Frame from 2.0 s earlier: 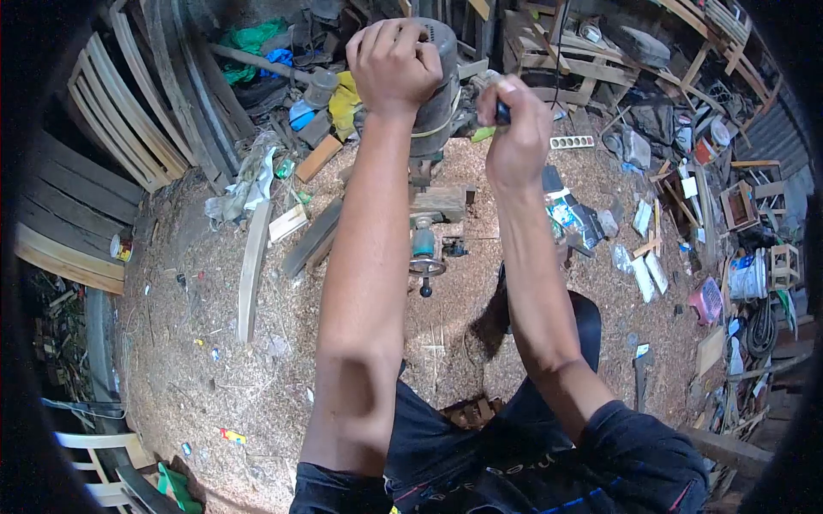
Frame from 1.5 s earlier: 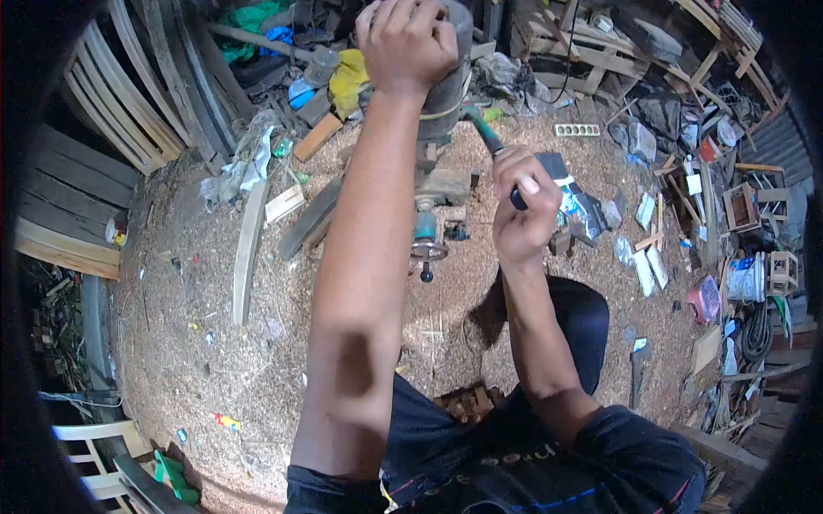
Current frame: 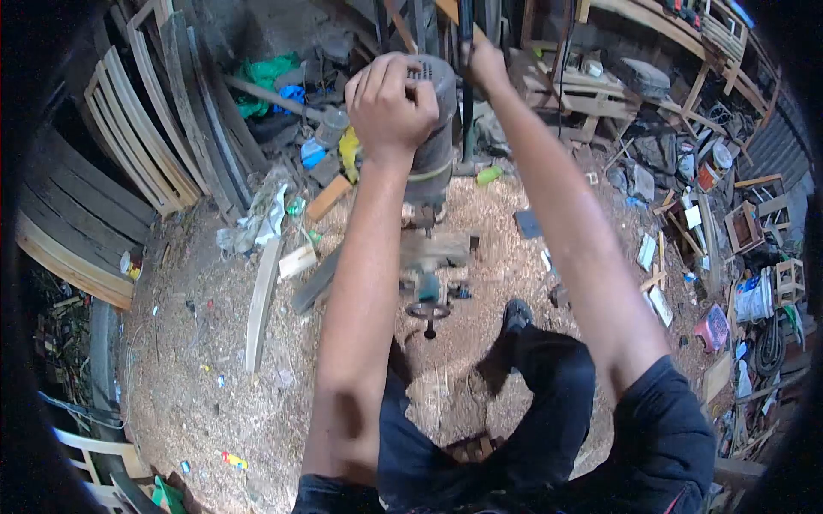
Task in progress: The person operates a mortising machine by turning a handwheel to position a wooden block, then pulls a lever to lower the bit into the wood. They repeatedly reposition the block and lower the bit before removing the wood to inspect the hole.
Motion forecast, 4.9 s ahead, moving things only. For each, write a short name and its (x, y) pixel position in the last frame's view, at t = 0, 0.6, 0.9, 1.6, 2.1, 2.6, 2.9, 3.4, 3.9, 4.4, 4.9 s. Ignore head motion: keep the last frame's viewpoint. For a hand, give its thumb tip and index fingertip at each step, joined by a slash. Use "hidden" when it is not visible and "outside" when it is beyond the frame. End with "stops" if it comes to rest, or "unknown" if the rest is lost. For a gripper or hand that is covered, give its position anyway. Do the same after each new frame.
green machine lever with black grip: (467, 87) (467, 117) (467, 117) (467, 117) (467, 117) (467, 117) (467, 117) (467, 80) (472, 78) (477, 119) (480, 134)
grey mortiser motor head: (432, 128) (432, 117) (416, 110) (416, 110) (416, 110) (416, 110) (416, 110) (430, 125) (430, 146) (435, 134) (417, 133)
left hand: (411, 81)/(413, 69) (407, 92)/(396, 64) (415, 290)/(399, 265) (426, 337)/(404, 300) (424, 333)/(404, 301) (410, 327)/(403, 301) (404, 212)/(391, 188) (416, 53)/(406, 45) (422, 62)/(416, 57) (424, 89)/(420, 88) (403, 168)/(369, 141)
right hand: (463, 44)/(467, 49) (477, 129)/(485, 122) (447, 291)/(457, 265) (447, 334)/(437, 300) (445, 333)/(437, 297) (437, 321)/(434, 289) (451, 211)/(468, 176) (460, 8)/outside outside/(453, 10) (484, 17)/(467, 39) (492, 75)/(479, 108)

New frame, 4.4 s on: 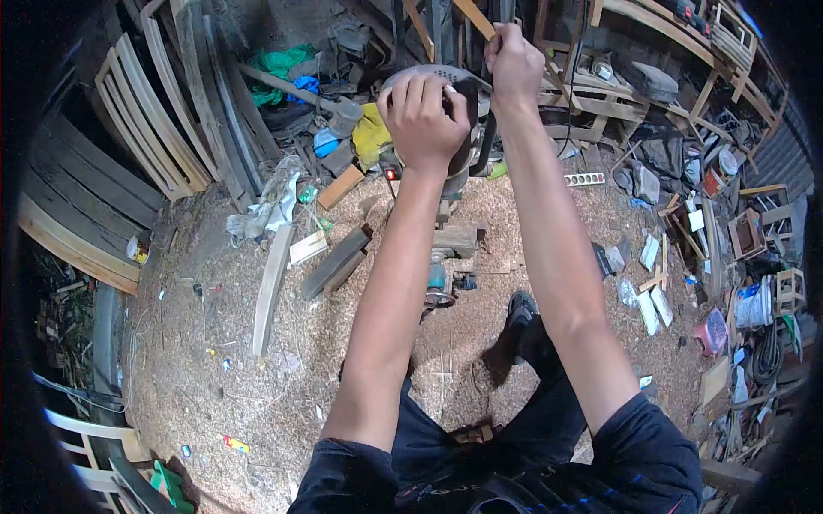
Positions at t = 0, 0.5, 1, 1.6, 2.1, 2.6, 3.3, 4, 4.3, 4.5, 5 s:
green machine lever with black grip: (491, 116) (494, 131) (496, 181) (490, 217) (495, 207) (495, 230) (482, 254) (494, 195) (490, 117) (487, 103) (484, 84)
grey mortiser motor head: (450, 128) (433, 127) (437, 134) (438, 137) (443, 130) (446, 135) (458, 141) (437, 138) (437, 127) stops
left hand: (448, 87)/(444, 86) (427, 158)/(398, 131) (425, 258)/(422, 241) (427, 264)/(423, 251) (419, 274)/(415, 264) (409, 268)/(406, 257) (409, 277)/(407, 267) (395, 246)/(393, 234) (385, 188)/(370, 172) (396, 105)/(373, 85) (410, 80)/(411, 68)
right hand: (505, 24)/(488, 43) (511, 78)/(499, 107) (517, 178)/(503, 191) (503, 263)/(486, 261) (488, 236)/(491, 245) (482, 257)/(485, 259) (472, 304)/(486, 279) (476, 197)/(484, 208) (474, 42)/(495, 66) (483, 31)/(501, 30) (475, 18)/(490, 18)

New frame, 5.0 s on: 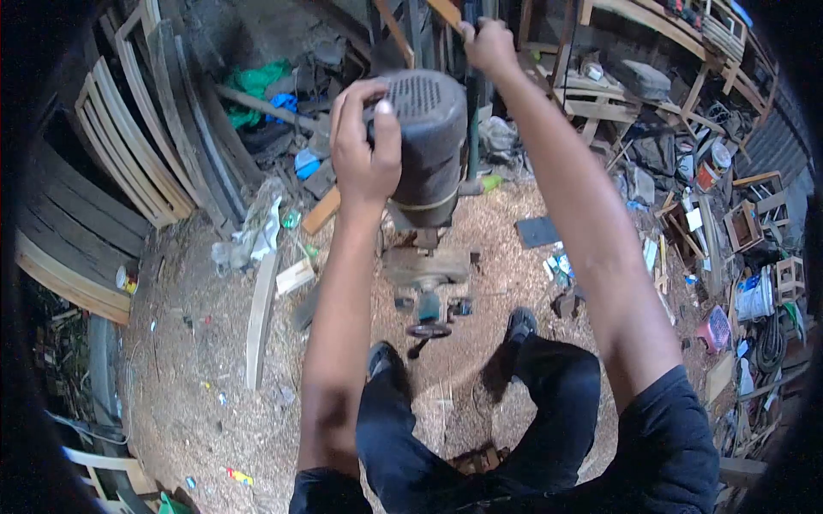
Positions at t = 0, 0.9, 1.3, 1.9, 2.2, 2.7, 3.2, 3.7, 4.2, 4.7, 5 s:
green machine lever with black grip: (472, 96) (473, 118) (473, 118) (473, 118) (473, 118) (473, 118) (469, 93) (476, 99) (484, 131) (498, 165) (500, 210)
grey mortiser motor head: (424, 144) (415, 140) (415, 140) (415, 140) (415, 140) (415, 140) (429, 149) (433, 150) (438, 152) (440, 159) (438, 160)
left hand: (382, 105)/(384, 89) (368, 223)/(342, 202) (422, 354)/(405, 317) (411, 354)/(405, 320) (403, 352)/(403, 321) (394, 295)/(385, 280) (416, 102)/(412, 74) (415, 107)/(415, 82) (418, 117)/(419, 101) (418, 126)/(422, 112) (420, 134)/(424, 120)
right hand: (459, 22)/(475, 21) (487, 114)/(489, 116) (451, 339)/(447, 312) (445, 336)/(433, 323) (442, 339)/(432, 326) (458, 271)/(457, 265) (454, 8)/(493, 11) outside/(461, 15) (504, 23)/(481, 56) (515, 125)/(494, 161) (515, 234)/(500, 255)

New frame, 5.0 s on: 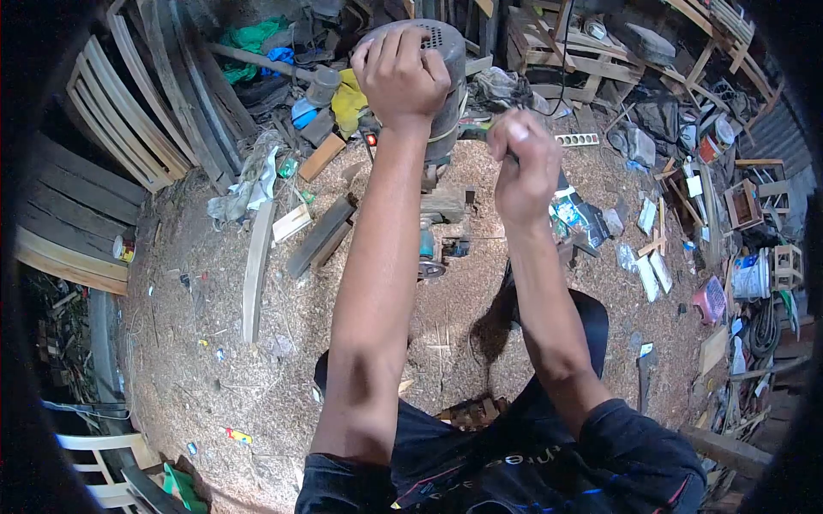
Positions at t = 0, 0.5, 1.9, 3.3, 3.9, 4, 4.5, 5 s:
green machine lever with black grip: (499, 131) (485, 161) (471, 33) (461, 104) stops
grey mortiser motor head: (437, 93) (438, 93) (436, 78) (419, 99) stops
left hand: (420, 46)/(424, 36) (419, 46)/(421, 38) (416, 20)/(422, 17) (401, 249)/(410, 257) (412, 237)/(414, 247) (399, 246)/(408, 255) (416, 241)/(415, 250) (390, 250)/(401, 258)
right hand: (514, 125)/(500, 151) (504, 191)/(497, 210) outside (423, 252)/(430, 264) (448, 249)/(433, 261) (439, 252)/(432, 262) (441, 254)/(433, 269) (427, 247)/(428, 260)

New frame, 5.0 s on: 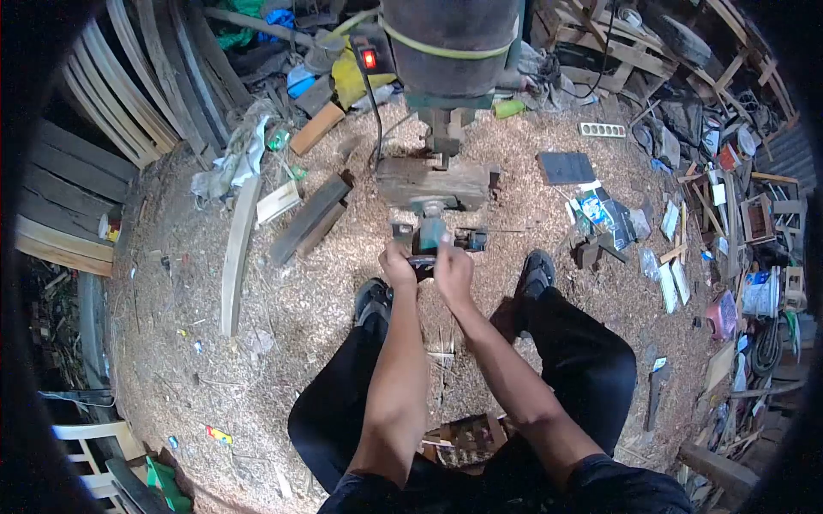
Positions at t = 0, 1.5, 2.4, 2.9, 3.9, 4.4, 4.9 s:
green machine lever with black grip: (517, 39) (517, 39) outside outside (750, 157) hidden hidden
round metal handwheel: (423, 263) (438, 270) stops
grey mortiser motor head: (449, 36) (449, 36) outside (484, 11) (487, 27) (485, 16) hidden
left hand: (391, 241)/(405, 252) (403, 199)/(400, 199) outside outside outside outside unknown
right hand: (440, 241)/(439, 257) (470, 199)/(472, 201) unknown

